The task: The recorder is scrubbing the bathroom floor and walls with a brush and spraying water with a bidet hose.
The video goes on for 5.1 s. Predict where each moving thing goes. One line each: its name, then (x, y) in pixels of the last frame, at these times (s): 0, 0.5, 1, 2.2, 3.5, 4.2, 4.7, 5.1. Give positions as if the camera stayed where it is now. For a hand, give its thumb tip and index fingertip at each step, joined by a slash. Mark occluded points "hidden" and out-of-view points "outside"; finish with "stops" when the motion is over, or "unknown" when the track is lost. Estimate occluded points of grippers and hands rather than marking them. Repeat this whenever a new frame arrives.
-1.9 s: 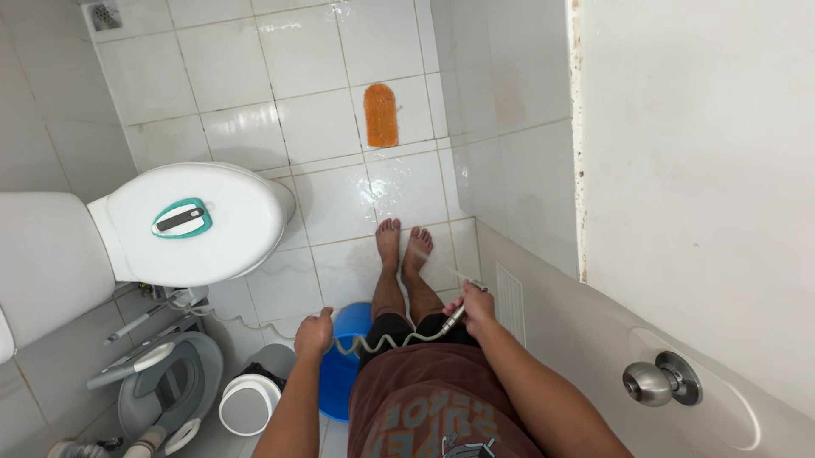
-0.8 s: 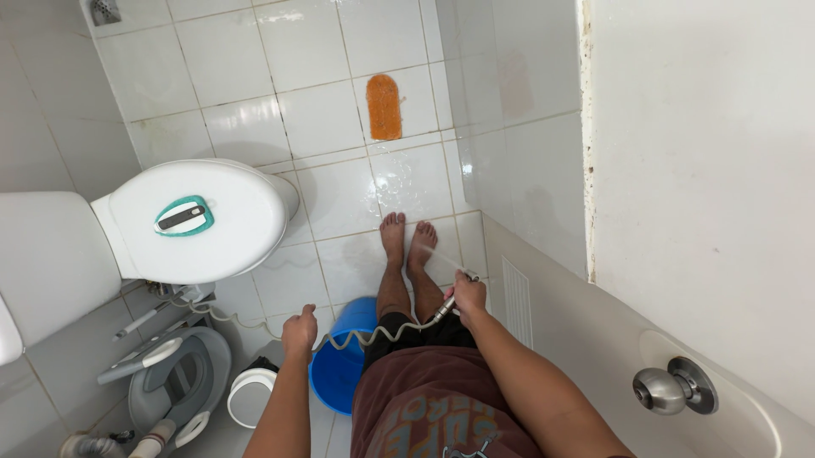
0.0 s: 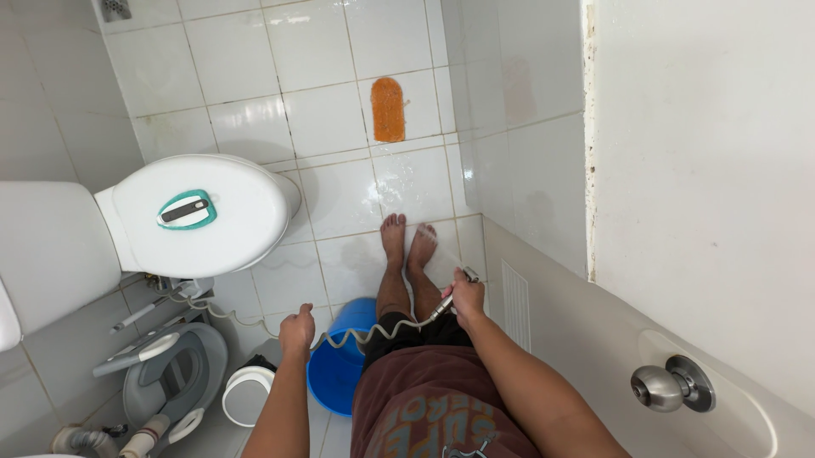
chrome bidet sprayer with coiled hose: (446, 303) (443, 302) (452, 289) (384, 292) (389, 289) (390, 291) (406, 293) (411, 289)
left hand: (308, 306)/(309, 321) (304, 306)/(307, 322) (282, 295)/(293, 309) (237, 277)/(246, 291) (241, 277)/(251, 291) (244, 277)/(255, 291) (250, 277)/(261, 291) (255, 273)/(265, 287)
right hand: (455, 269)/(452, 285) (444, 265)/(447, 280) (479, 252)/(469, 265) (404, 252)/(397, 269) (411, 247)/(402, 266) (411, 248)/(401, 269) (437, 257)/(424, 270) (444, 251)/(431, 270)

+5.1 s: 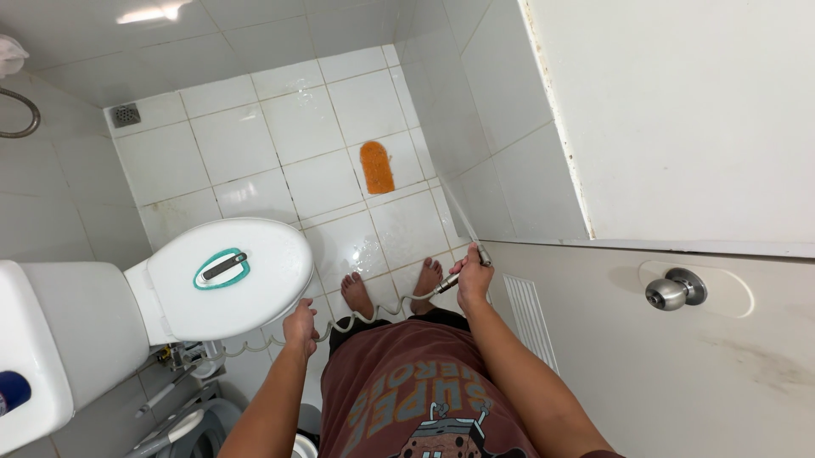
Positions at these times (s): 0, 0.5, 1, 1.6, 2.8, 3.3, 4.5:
chrome bidet sprayer with coiled hose: (451, 282) (456, 255) (484, 241) (525, 253) (502, 285) (487, 256) (465, 270)
left hand: (308, 299)/(317, 312) (310, 291)/(319, 298) (311, 280)/(319, 288) (330, 281)/(336, 294) (333, 299)/(340, 310) (320, 289)/(326, 301) (328, 303)/(333, 314)
right hand: (473, 243)/(466, 260) (484, 211)/(476, 234) (524, 201)/(511, 223) (573, 209)/(558, 237) (529, 237)/(522, 257) (519, 208)/(510, 240) (481, 220)/(479, 249)

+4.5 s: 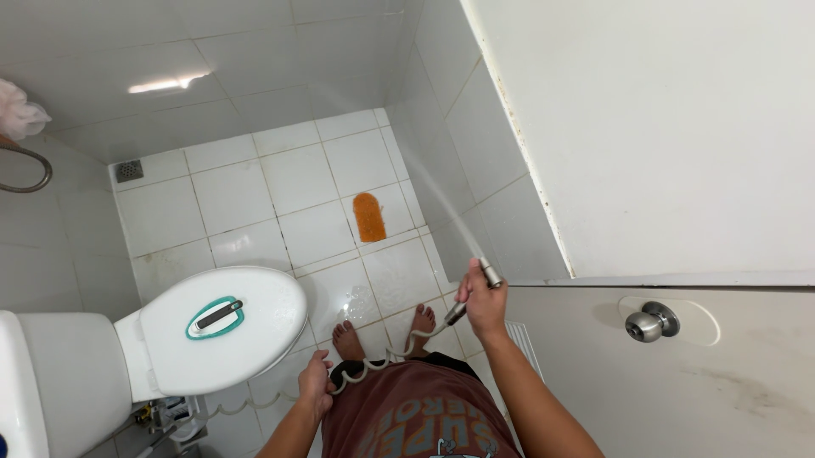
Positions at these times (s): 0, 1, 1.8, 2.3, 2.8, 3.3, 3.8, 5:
chrome bidet sprayer with coiled hose: (458, 310) (473, 306) (472, 295) (469, 296) (467, 296) (464, 299) (458, 303) (453, 304)
right hand: (471, 262)/(470, 289) (483, 258)/(482, 279) (487, 249)/(483, 266) (483, 250)/(481, 268) (476, 252)/(476, 271) (471, 252)/(473, 273) (462, 253)/(465, 275) (460, 258)/(462, 278)

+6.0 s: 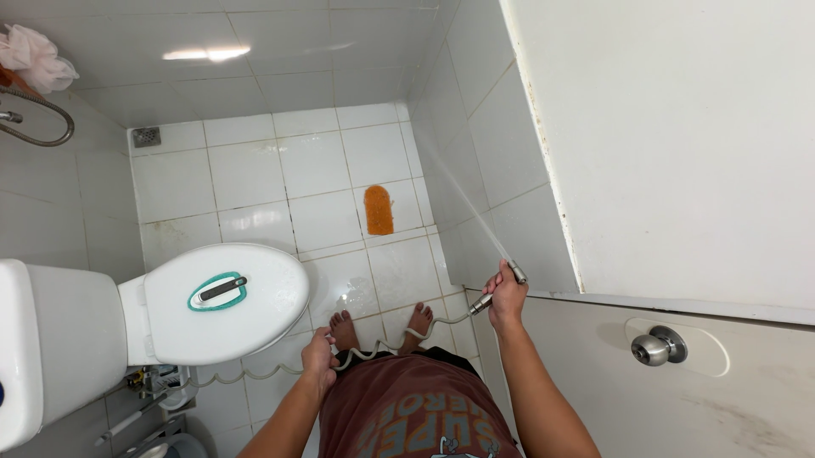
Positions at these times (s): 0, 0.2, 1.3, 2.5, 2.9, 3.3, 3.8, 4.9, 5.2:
chrome bidet sprayer with coiled hose: (483, 303) (480, 301) (448, 287) (446, 285) (443, 291) (452, 294) (458, 319) (453, 338) (447, 320)
left hand: (327, 328)/(331, 341) (327, 328)/(331, 342) (312, 332)/(321, 344) (308, 330)/(317, 342) (307, 332)/(316, 342) (308, 332)/(316, 344) (312, 334)/(319, 347) (306, 328)/(310, 342) (300, 323)/(305, 336)
right hand: (503, 260)/(501, 280) (500, 257)/(498, 277) (447, 242)/(454, 261) (446, 239)/(453, 259) (442, 245)/(449, 265) (462, 248)/(462, 270) (471, 274)/(469, 293) (466, 302)/(462, 309) (458, 289)/(455, 294)

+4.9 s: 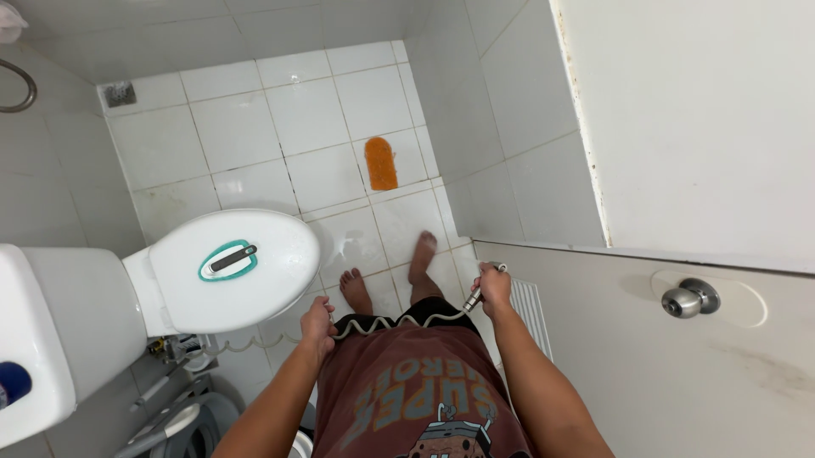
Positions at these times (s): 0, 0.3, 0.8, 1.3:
chrome bidet sprayer with coiled hose: (474, 299) (467, 281) (460, 251) (460, 258)
right hand: (485, 263)/(481, 270) (477, 249)/(474, 254) (457, 223)/(455, 231) (454, 234)/(456, 243)

